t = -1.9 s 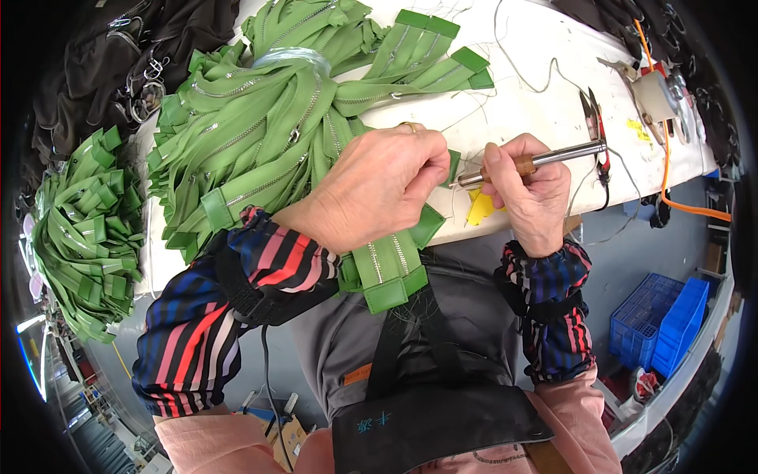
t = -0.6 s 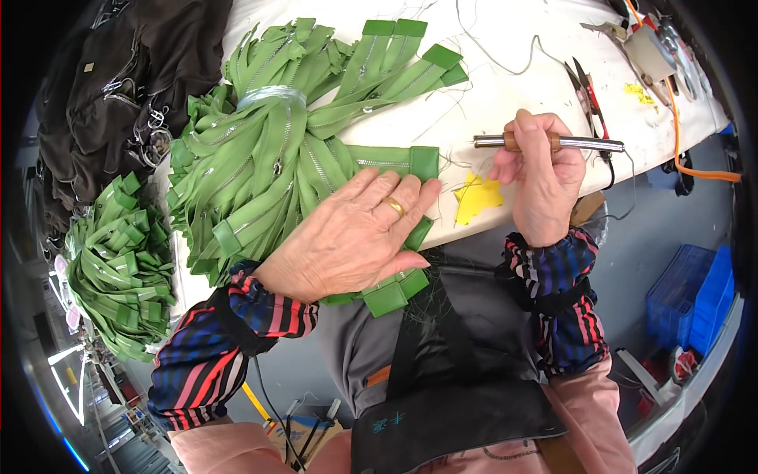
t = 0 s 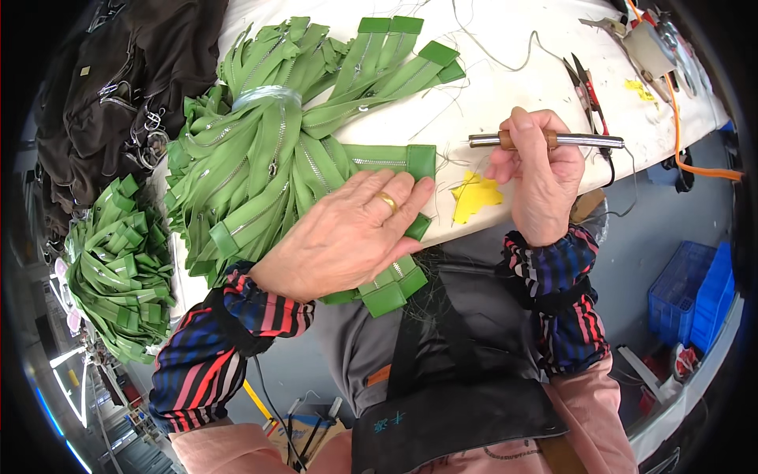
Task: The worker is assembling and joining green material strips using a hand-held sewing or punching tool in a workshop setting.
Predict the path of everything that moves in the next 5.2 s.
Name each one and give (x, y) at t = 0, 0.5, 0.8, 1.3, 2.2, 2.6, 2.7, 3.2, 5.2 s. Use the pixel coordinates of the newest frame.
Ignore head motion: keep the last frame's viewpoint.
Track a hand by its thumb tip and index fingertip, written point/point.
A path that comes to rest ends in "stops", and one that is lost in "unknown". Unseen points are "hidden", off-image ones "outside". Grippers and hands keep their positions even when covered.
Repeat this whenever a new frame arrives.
metal heat pen with wooden grip: (545, 136) (543, 134) (542, 136) (521, 128) (513, 130) (514, 131) (505, 131) (516, 134) (511, 136)
green zipper with end tab: (379, 160) (380, 162) (393, 160) (393, 156) (391, 156) (394, 154) (378, 160) (397, 155) (389, 157)
left hand: (405, 244)/(432, 182) (389, 185)/(408, 148) (375, 170)/(406, 149) (375, 175)/(402, 152) (374, 171)/(404, 149) (379, 170)/(406, 150) (370, 171)/(398, 151) (373, 174)/(405, 151) (371, 195)/(403, 150)

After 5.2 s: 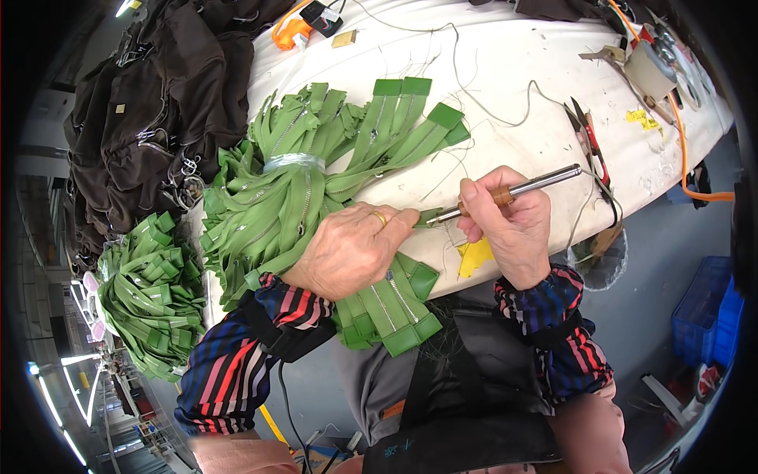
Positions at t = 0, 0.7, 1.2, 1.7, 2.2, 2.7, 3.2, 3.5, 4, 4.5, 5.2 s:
metal heat pen with wooden grip: (507, 194) (528, 189) (535, 191) (541, 194) (548, 196) (510, 230) (451, 223) (448, 225) (449, 228) (482, 230) (533, 215)
green zipper with end tab: (400, 217) (391, 220) (394, 221) (397, 221) (395, 223) (383, 222) (367, 200) (369, 201) (373, 204) (383, 221) (396, 224)
left hand: (386, 250)/(412, 211) (401, 277)/(422, 236) (411, 308)/(441, 252) (405, 297)/(435, 247) (411, 243)/(408, 205) (402, 227)/(392, 219) (378, 195)/(381, 209) (380, 197)/(383, 208) (384, 198)/(386, 210) (402, 217)/(405, 217) (408, 224)/(407, 212)
right hand: (464, 186)/(467, 198) (498, 169)/(493, 183) unknown

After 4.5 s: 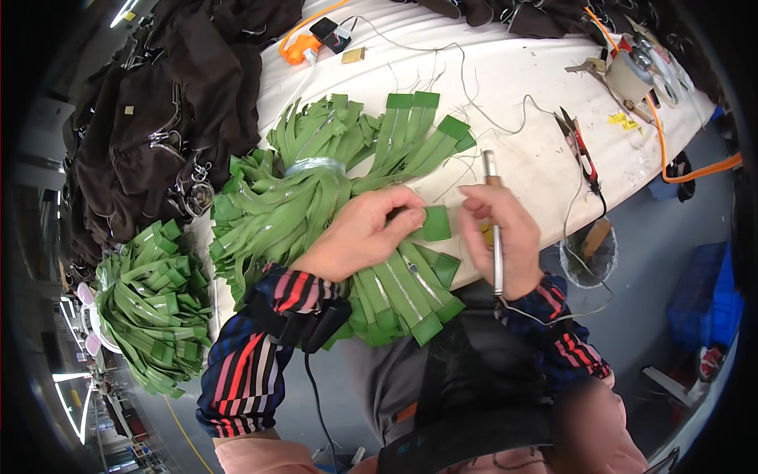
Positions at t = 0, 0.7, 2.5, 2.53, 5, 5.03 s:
metal heat pen with wooden grip: (495, 222) (537, 206) (559, 188) (561, 187) (518, 182) (518, 182)
green zipper with end tab: (405, 218) (414, 223) (420, 206) (424, 209) (432, 215) (432, 215)
left hand: (423, 213)/(424, 215) (425, 222)/(423, 212) (437, 231)/(434, 215) (440, 228)/(436, 211) (450, 198)/(443, 202) (450, 198)/(443, 202)
right hand: (469, 212)/(470, 192) (515, 182)/(508, 164) (539, 170)/(524, 144) (544, 168)/(527, 144) (484, 179)/(485, 190) (484, 179)/(485, 190)

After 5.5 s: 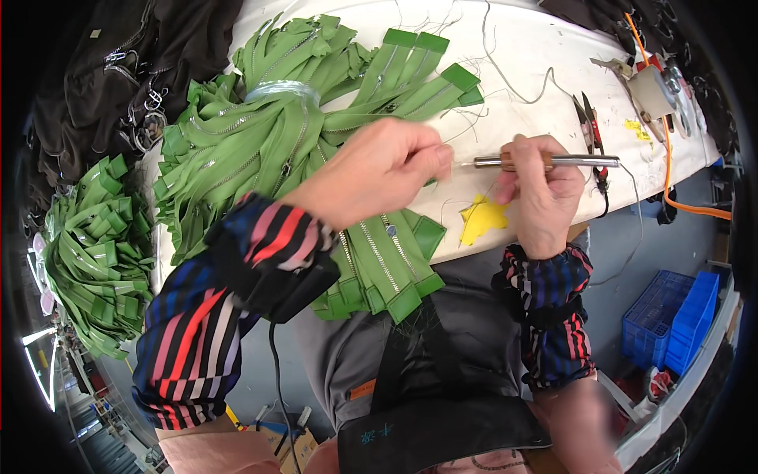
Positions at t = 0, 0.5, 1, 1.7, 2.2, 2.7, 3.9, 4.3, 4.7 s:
metal heat pen with wooden grip: (546, 160) (562, 166) (558, 162) (537, 151) (522, 143) (521, 143) (560, 149) (558, 148) (569, 158)
green zipper with end tab: (415, 178) (418, 169) (424, 172) (425, 177) (427, 178) (427, 178) (413, 163) (412, 164) (361, 223)
left hand: (441, 163)/(430, 172) (433, 168)/(437, 146) (436, 139)/(427, 142) (437, 137)/(432, 145) (438, 136)/(431, 147) (438, 135)/(431, 148) (408, 194)/(433, 149) (404, 194)/(425, 158) (377, 260)/(364, 244)
right hand: (515, 139)/(507, 153) (547, 140)/(531, 151) (539, 135)/(525, 147) unknown

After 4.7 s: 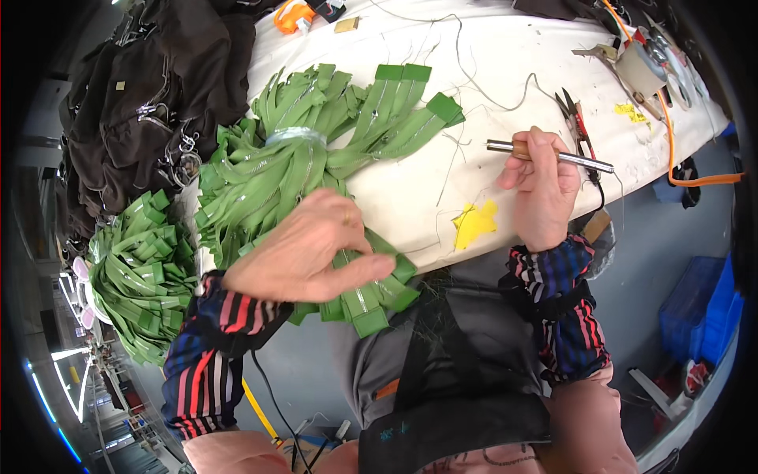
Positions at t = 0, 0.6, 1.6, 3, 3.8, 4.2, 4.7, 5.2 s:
metal heat pen with wooden grip: (550, 155) (560, 161) (567, 164) (559, 161) (559, 155) (563, 161) (567, 174) (557, 185)
green zipper with end tab: (361, 237) (340, 270) (361, 256) hidden hidden hidden hidden hidden
green zipper with end tab: (400, 137) (400, 137) (400, 137) (396, 213) (410, 220) (390, 217) stops
tied bundle of green zippers: (287, 175) (284, 196) (293, 202) stops
left hand: (381, 268)/(371, 255) (372, 311)/(357, 297) (489, 328)/(495, 290) (420, 234)/(409, 196) (405, 214)/(405, 200) (461, 248)/(465, 223) (456, 245)/(463, 235) (454, 241)/(459, 224)
right hand: (535, 134)/(520, 141) (554, 141)/(535, 145) (564, 145)/(543, 149) (555, 143)/(533, 149) (560, 140)/(539, 141) (565, 144)/(541, 146) (563, 155)/(541, 160) (548, 163)/(532, 175)

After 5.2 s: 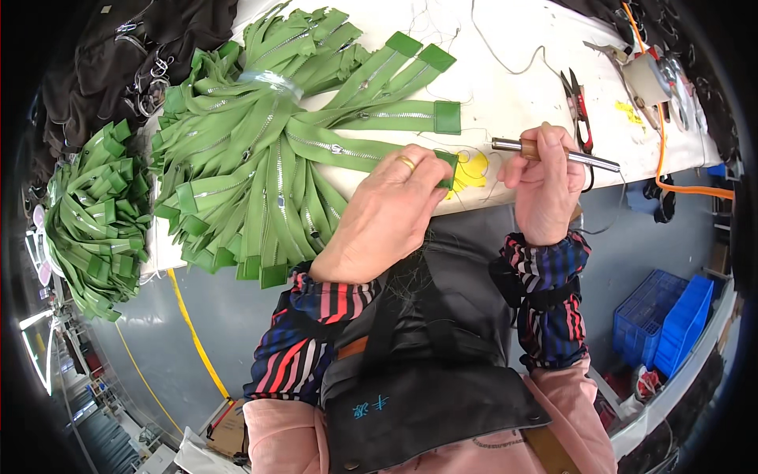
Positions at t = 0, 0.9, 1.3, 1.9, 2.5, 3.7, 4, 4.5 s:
metal heat pen with wooden grip: (555, 153) (531, 166) (530, 165) (529, 166) (566, 149) (537, 154) (537, 154) (557, 156)
left hand: (436, 193)/(445, 175) (437, 183)/(439, 179) (436, 183)/(438, 178) (430, 184)/(433, 182) (459, 149)/(452, 142) (446, 144)/(440, 144) (449, 147)/(444, 147) (437, 138)/(437, 140)
right hand: (550, 129)/(531, 138) (489, 151)/(495, 170) (486, 152)/(494, 170) (492, 150)/(496, 167) (567, 125)/(547, 134) (500, 131)/(502, 151) (498, 132)/(502, 151) (541, 127)/(529, 143)

